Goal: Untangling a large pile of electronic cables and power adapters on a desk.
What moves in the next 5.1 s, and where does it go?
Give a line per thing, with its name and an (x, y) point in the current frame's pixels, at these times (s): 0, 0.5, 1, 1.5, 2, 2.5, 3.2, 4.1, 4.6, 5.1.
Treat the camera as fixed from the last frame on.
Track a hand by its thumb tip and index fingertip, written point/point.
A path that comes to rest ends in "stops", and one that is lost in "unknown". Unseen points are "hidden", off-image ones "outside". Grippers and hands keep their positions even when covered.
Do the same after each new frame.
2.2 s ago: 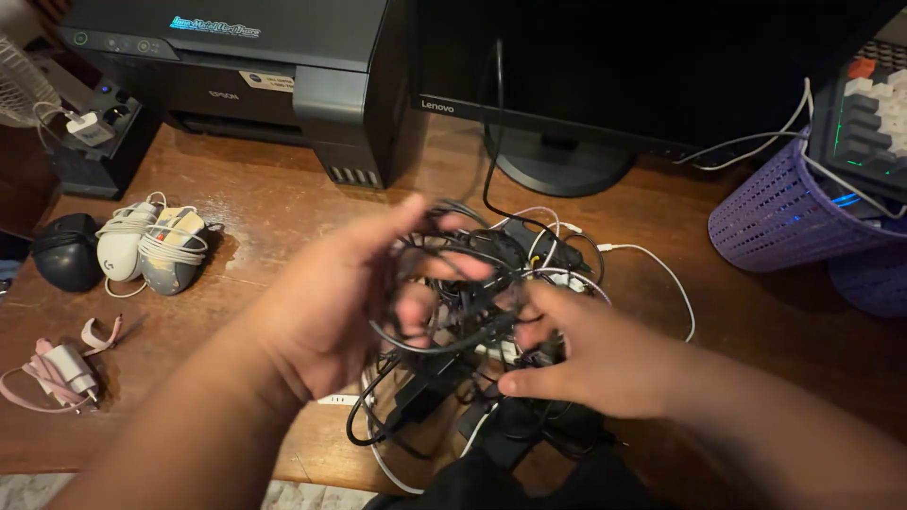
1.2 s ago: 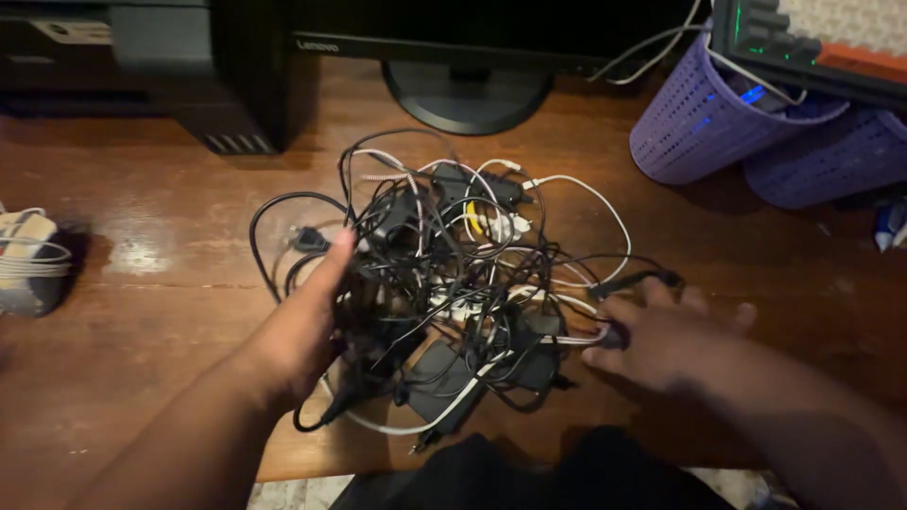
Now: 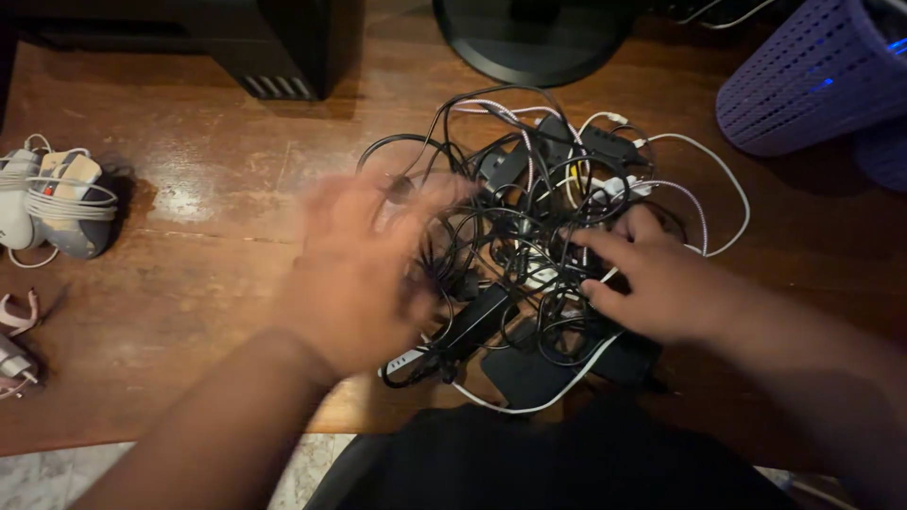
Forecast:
tangled pile of cables and power adapters: (524, 255) (511, 260) (510, 240) (542, 238) (543, 231) (520, 232) (533, 195) (476, 215) (454, 225) (506, 219)
white wall charger with black cable: (539, 272) (539, 272) (539, 272) (553, 271) (556, 270) (559, 268) hidden (578, 252) (573, 257) (608, 258)
left hand: (424, 298)/(459, 189) (416, 312)/(414, 287) (398, 261)/(402, 184) (522, 292)/(497, 230) (502, 262)/(517, 211) (433, 247)/(434, 136) (585, 250)/(588, 237) (329, 104)/(380, 124) (242, 173)/(261, 184) (464, 47)/(457, 63)
right hand: (582, 292)/(567, 238) (567, 308)/(598, 266) (626, 278)/(621, 218) (638, 277)/(679, 167) (593, 330)/(592, 203) (597, 271)/(599, 173) (605, 187)/(626, 125) (585, 268)/(601, 238) (717, 216)/(768, 211) (642, 239)/(671, 161)

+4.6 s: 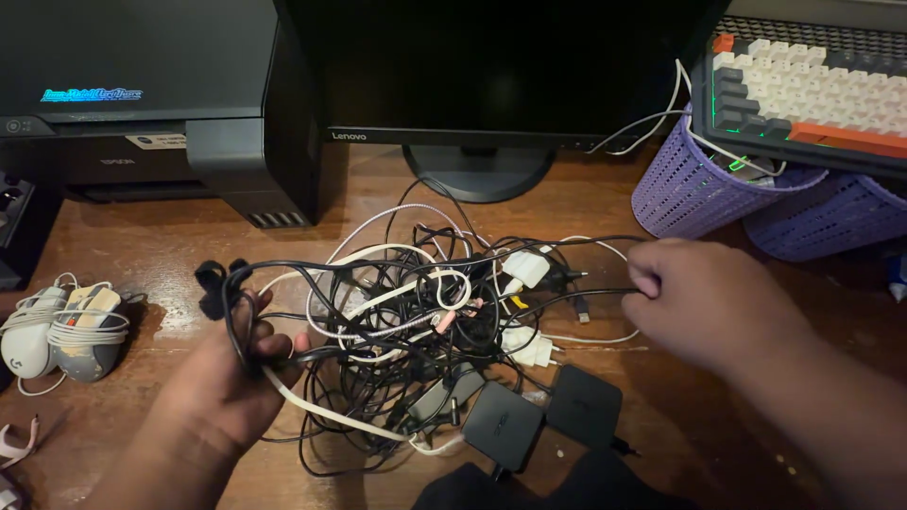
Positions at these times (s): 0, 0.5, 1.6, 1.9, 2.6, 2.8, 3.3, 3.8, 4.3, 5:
tangled pile of cables and power adapters: (425, 326) (451, 324) (482, 290) (485, 287) (489, 269) (485, 274) (467, 284) (429, 256) (426, 250) (439, 290)
left hand: (250, 295)/(265, 302) (411, 215)/(408, 224) (476, 307)/(466, 312) (483, 290)/(473, 302) (463, 250)/(467, 233) (448, 257)/(445, 207) (438, 401)/(421, 289) (512, 375)/(468, 273) (478, 326)/(443, 272) (443, 322)/(429, 281)
right hand: (631, 303)/(666, 298) (551, 332)/(552, 280) (587, 165)/(590, 209) (520, 358)/(514, 238) (516, 336)/(517, 222) (497, 350)/(489, 225) (495, 331)/(511, 225) (433, 327)/(448, 191) (420, 328)/(433, 193) (542, 327)/(532, 252)

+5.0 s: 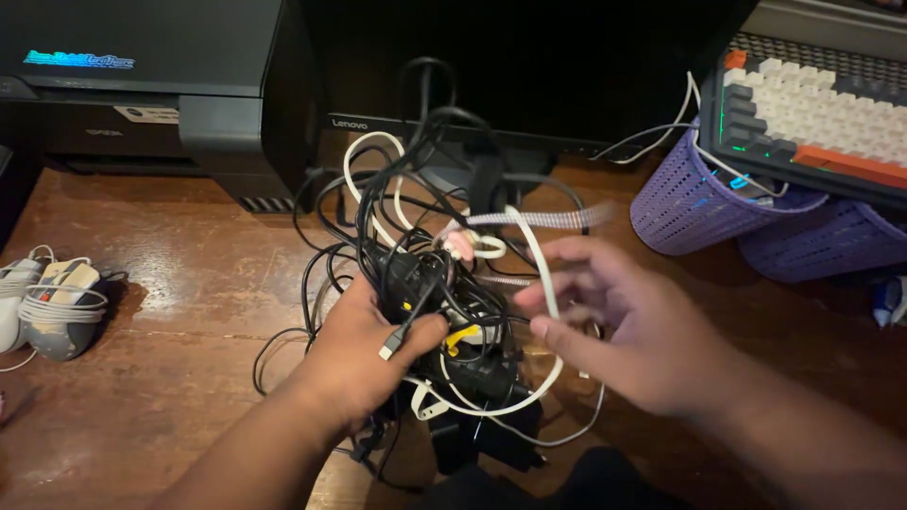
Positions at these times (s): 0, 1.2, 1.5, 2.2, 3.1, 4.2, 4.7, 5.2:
tangled pile of cables and power adapters: (439, 290) (438, 312) (438, 316) (443, 330) (471, 347) (494, 342) (514, 336) (519, 324)
left hand: (442, 324)/(428, 280) (433, 303)/(428, 309) (452, 294)/(434, 302) (443, 340)/(423, 306) (527, 466)/(559, 357) (374, 410)/(369, 344) (391, 342)/(405, 313) (495, 377)/(486, 309)
right hand: (545, 335)/(538, 257) (507, 346)/(501, 311) (495, 381)/(495, 316) (576, 366)/(567, 327) (551, 347)/(564, 300) (602, 297)/(604, 286) (620, 295)/(625, 290) (615, 300)/(633, 292)

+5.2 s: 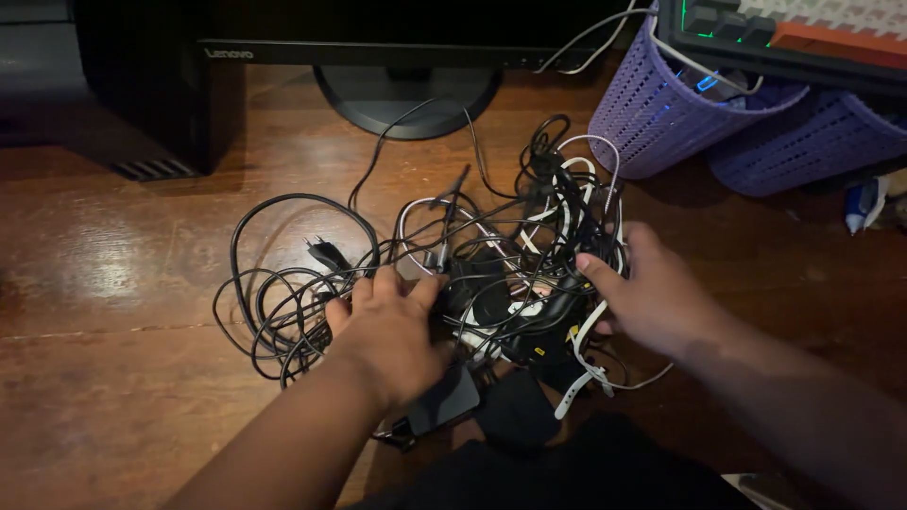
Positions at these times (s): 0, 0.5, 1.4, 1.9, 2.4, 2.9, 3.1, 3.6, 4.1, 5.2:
tangled pile of cables and power adapters: (475, 290) (478, 289) (458, 292) (452, 295) (450, 291) (448, 288) (455, 293) (449, 308) (437, 319) (426, 320)
white wall charger with black cable: (482, 331) (482, 331) (475, 336) (480, 342) (470, 345) (471, 330) (467, 326) (459, 310) (396, 342) (142, 299)
left hand: (450, 353)/(437, 277) (481, 359)/(450, 274) (433, 322)/(445, 284) (417, 322)/(434, 272) (439, 333)/(435, 273) (456, 353)/(447, 312) (458, 352)/(449, 323) (442, 310)/(428, 283) (410, 370)/(395, 322) (231, 308)/(196, 265)
right hand: (577, 254)/(598, 242) (577, 253)/(594, 249) (508, 345)/(491, 283) (484, 374)/(489, 305) (487, 348)/(481, 313) (491, 369)/(470, 302) (484, 349)/(489, 327) (490, 306)/(499, 282) (462, 324)/(473, 305) (504, 285)/(514, 249)

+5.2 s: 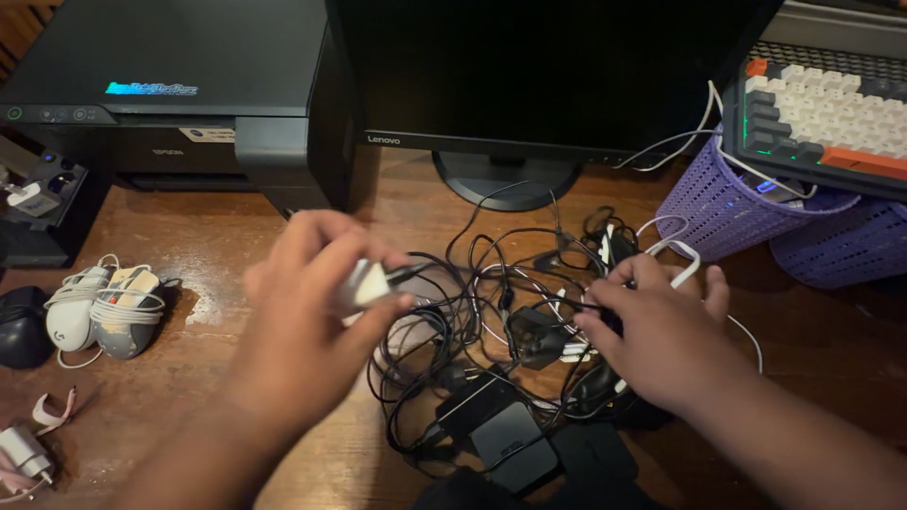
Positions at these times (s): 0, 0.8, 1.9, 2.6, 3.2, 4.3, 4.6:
tangled pile of cables and power adapters: (524, 340) (467, 345) (468, 342) (474, 347) (487, 345) (476, 343) (475, 334)
white wall charger with black cable: (363, 288) hidden (250, 401) stops
left hand: (405, 304)/(392, 272) (307, 429)/(303, 398) (442, 338)/(431, 336) (252, 311)/(239, 358) (263, 339)/(252, 362) (462, 314)/(446, 319) (456, 311)/(439, 316)
right hand: (581, 326)/(589, 298) (504, 335)/(502, 319) (494, 341)/(483, 312) (543, 294)/(538, 278) (545, 293)/(548, 282) (478, 326)/(470, 300) (507, 307)/(469, 284)

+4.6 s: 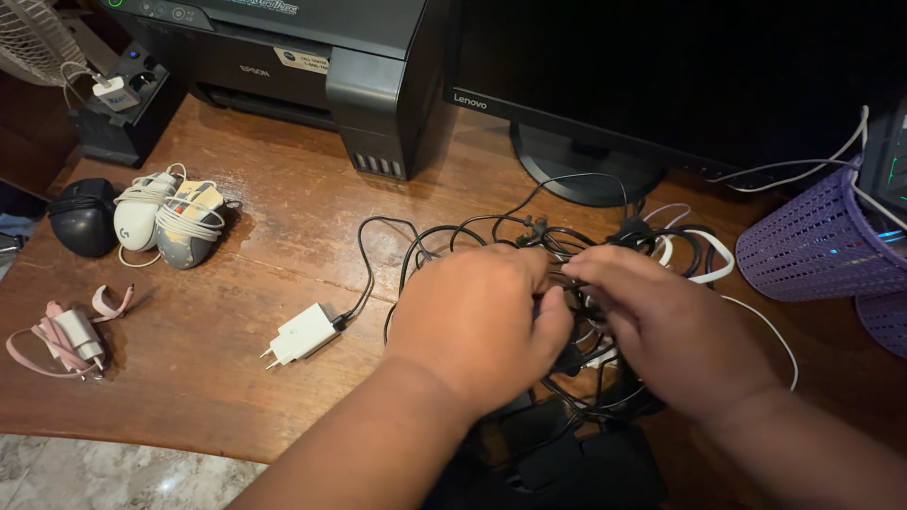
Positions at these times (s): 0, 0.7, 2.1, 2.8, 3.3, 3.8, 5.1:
tangled pile of cables and power adapters: (567, 326) (570, 324) (575, 323) (590, 320) (570, 326) (555, 320) (569, 323)
left hand: (559, 298)/(534, 297) (540, 305)/(512, 308) (599, 317)/(610, 313) (606, 334)/(619, 309) (533, 365)/(562, 317) (569, 352)/(563, 364) (600, 318)/(599, 329)
right hand: (603, 304)/(568, 270) (627, 268)/(598, 243) (619, 321)/(619, 279) (642, 312)/(640, 282) (647, 301)/(677, 279) (586, 331)/(570, 290) (618, 315)/(611, 288)

